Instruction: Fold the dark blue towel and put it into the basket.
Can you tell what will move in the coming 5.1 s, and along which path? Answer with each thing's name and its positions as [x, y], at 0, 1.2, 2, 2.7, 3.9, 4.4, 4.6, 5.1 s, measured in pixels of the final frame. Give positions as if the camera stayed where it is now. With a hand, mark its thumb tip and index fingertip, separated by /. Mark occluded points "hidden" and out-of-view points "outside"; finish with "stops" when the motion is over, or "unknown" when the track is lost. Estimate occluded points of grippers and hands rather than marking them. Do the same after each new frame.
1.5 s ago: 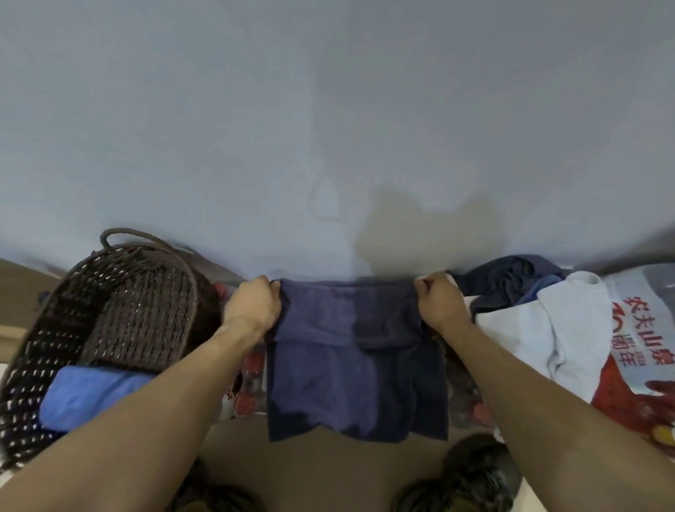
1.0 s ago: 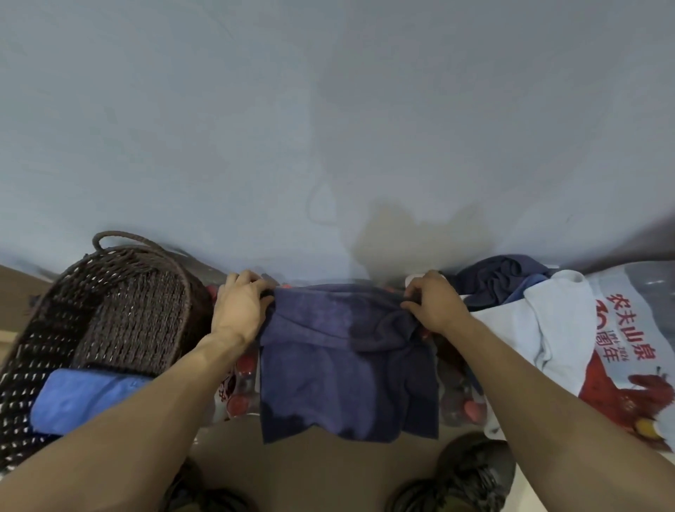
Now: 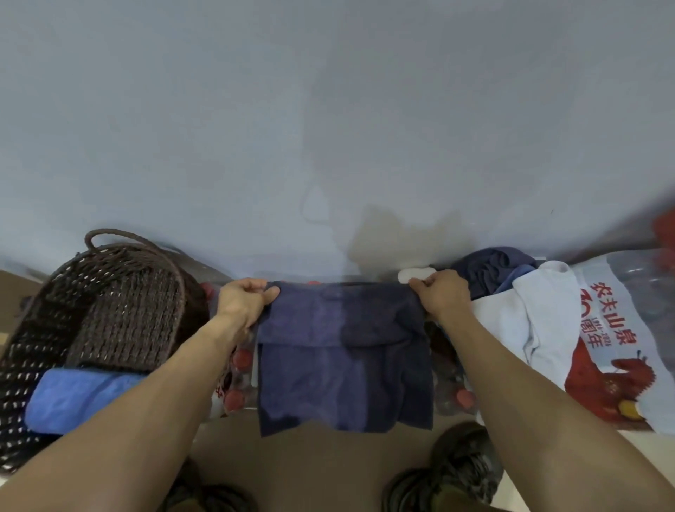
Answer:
dark blue towel: [345, 356] [337, 361] [331, 362] [321, 360] [330, 354] [332, 354] [337, 367] [335, 371]
left hand: [279, 290]/[271, 288] [277, 361]/[270, 362] [263, 408]/[259, 420] [251, 428]/[233, 419] [292, 327]/[269, 296] [307, 318]/[297, 286] [361, 314]/[368, 293] [367, 323]/[376, 298]
right hand: [414, 280]/[425, 296] [295, 284]/[293, 286] [291, 272]/[288, 269] [278, 272]/[275, 272] [390, 294]/[393, 297] [394, 281]/[405, 295] [411, 305]/[418, 302] [399, 380]/[407, 389]

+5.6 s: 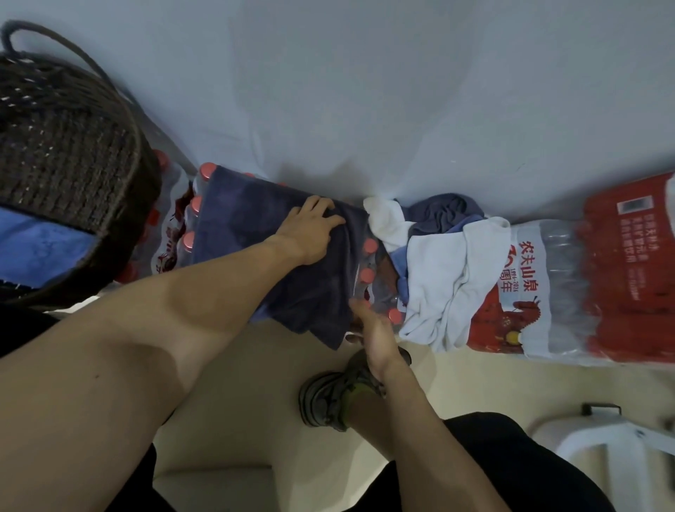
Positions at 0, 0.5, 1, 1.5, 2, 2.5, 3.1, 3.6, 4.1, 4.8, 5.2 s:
dark blue towel: [293, 270] [293, 274] [289, 263] [288, 272] [281, 280] [293, 281] [340, 191] [337, 195] [348, 151] [287, 288] [292, 273]
left hand: [328, 233]/[342, 215] [328, 234]/[341, 215] [242, 257]/[239, 247] [216, 305]/[199, 321] [187, 324]/[178, 332] [207, 294]/[206, 299] [195, 113]/[203, 108] [200, 67]/[178, 118] [183, 31]/[211, 68] [193, 303]/[157, 307] [201, 226]/[191, 237]
right hand: [347, 304]/[337, 312] [347, 344]/[353, 350] [343, 325]/[344, 324] [365, 315]/[366, 326] [344, 349]/[343, 339] [372, 298]/[373, 301] [471, 210]/[479, 202] [502, 174]/[487, 196] [496, 181]/[488, 188] [369, 345]/[361, 347] [381, 281]/[375, 293]

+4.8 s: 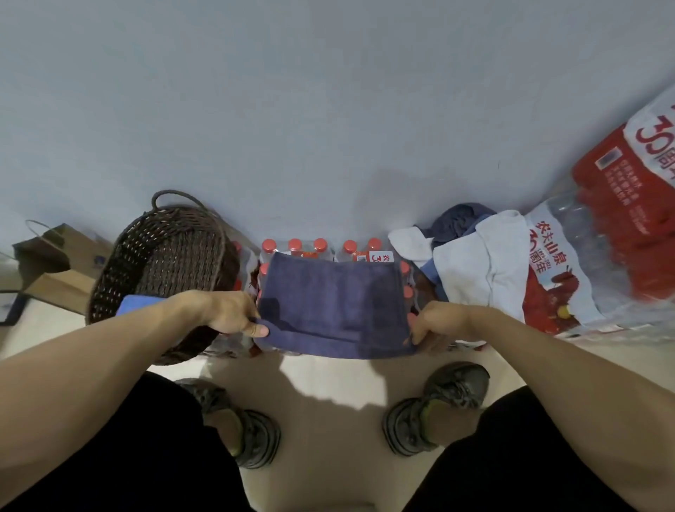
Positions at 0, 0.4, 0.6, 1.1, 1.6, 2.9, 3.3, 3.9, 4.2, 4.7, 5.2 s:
dark blue towel: [333, 305] [335, 294] [336, 292] [336, 290] [333, 292] [330, 293] [333, 293] [354, 300] [326, 298] [317, 291] [312, 291]
left hand: [270, 329]/[248, 335] [266, 276]/[261, 284] [270, 268]/[269, 270] [272, 258]/[268, 248] [281, 268]/[281, 261] [276, 250]/[258, 246] [322, 293]/[314, 266] [337, 300]/[332, 274] [357, 254]/[363, 280] [296, 280]/[295, 280] [294, 287]/[281, 290]
right hand: [413, 340]/[409, 345] [410, 286]/[407, 296] [409, 273]/[406, 281] [402, 268]/[401, 274] [387, 273]/[401, 274] [394, 255]/[400, 273] [399, 285]/[400, 293] [422, 285]/[424, 294] [350, 278]/[354, 281] [316, 306]/[317, 291] [302, 319]/[304, 295]

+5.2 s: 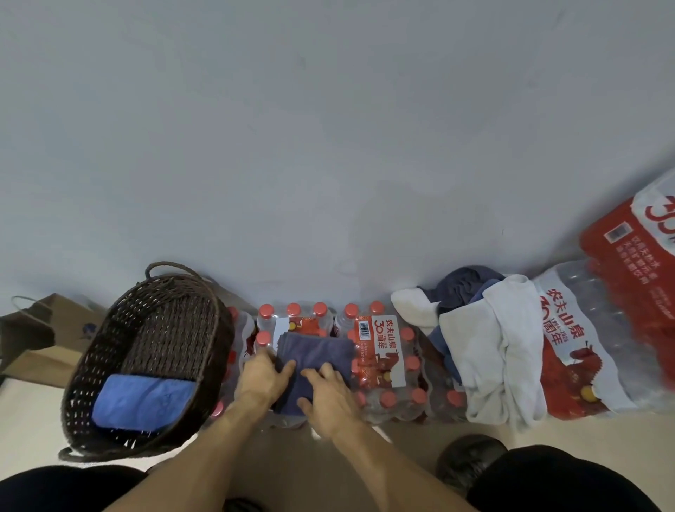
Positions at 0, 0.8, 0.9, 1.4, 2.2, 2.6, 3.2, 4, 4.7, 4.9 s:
dark blue towel: [311, 364] [321, 346] [329, 357] [364, 414] [376, 372] [374, 368] [375, 368] [374, 380] [381, 369] [394, 352]
left hand: [292, 360]/[278, 363] [324, 347]/[335, 327] [327, 350]/[333, 333] [338, 389]/[337, 386] [358, 376]/[366, 371] [353, 411]/[363, 373] [360, 385]/[356, 378] [355, 361]/[343, 363] [396, 363]/[377, 350] [412, 359]/[402, 326]
right hand: [301, 398]/[303, 369] [316, 386]/[323, 333] [330, 393]/[344, 355] [384, 399]/[383, 404] [402, 396]/[388, 372] [392, 426]/[389, 385] [390, 397]/[393, 385] [401, 366]/[407, 368] [404, 387]/[409, 332] [389, 388]/[383, 343]

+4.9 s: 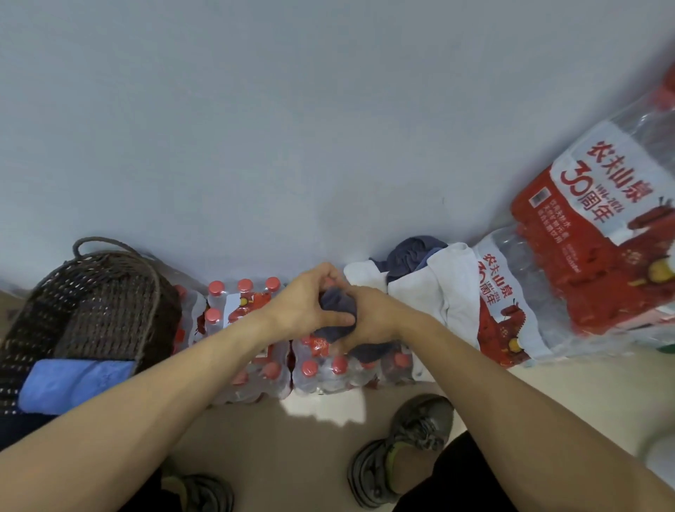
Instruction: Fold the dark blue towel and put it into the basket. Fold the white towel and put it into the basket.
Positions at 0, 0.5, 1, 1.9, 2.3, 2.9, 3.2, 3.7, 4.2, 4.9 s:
dark blue towel: [343, 320] [281, 322] [132, 332] [102, 341] [106, 342] [98, 340] stops
white towel: [441, 293] [441, 293] [441, 293] [441, 293] [441, 293] [441, 293] [441, 293] [447, 316] [432, 299] [271, 288]
left hand: [352, 321]/[344, 291] [276, 261]/[276, 262] [129, 300]/[133, 292] [72, 338]/[66, 316] [74, 344]/[86, 325] [225, 277]/[223, 276] [373, 297]/[366, 304] [428, 316]/[419, 287] [433, 279]/[412, 231] [230, 238]/[232, 235]
right hand: [333, 351]/[329, 310] [273, 314]/[287, 311] [157, 324]/[155, 325] [118, 340]/[128, 326] [129, 356]/[119, 325] [311, 283]/[317, 275] [441, 290]/[450, 268] [462, 289]/[468, 273] [409, 252]/[409, 235] [309, 240]/[290, 249]

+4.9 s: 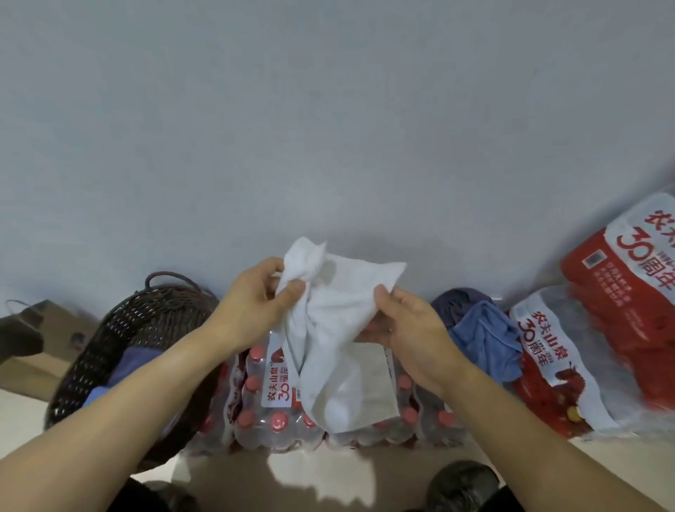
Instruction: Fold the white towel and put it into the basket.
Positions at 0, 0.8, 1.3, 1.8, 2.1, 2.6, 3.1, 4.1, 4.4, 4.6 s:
white towel: [337, 333] [343, 321] [332, 340] [386, 320] [414, 316] [395, 317] [385, 321] [336, 357] [355, 375] [342, 364]
left hand: [301, 283]/[303, 280] [270, 237]/[288, 249] [326, 280]/[332, 280] [355, 365]/[352, 326] [355, 332]/[355, 343] [316, 334]/[310, 323] [293, 320]/[278, 317] [311, 284]/[317, 281] [341, 311]/[353, 307] [340, 299]/[344, 281]
right hand: [374, 289]/[355, 297] [415, 270]/[403, 282] [313, 329]/[318, 284] [405, 239]/[396, 245] [451, 230]/[446, 233] [517, 239]/[518, 254] [538, 251]/[541, 264] [396, 358]/[395, 353] [343, 325]/[335, 305] [343, 307]/[341, 314]

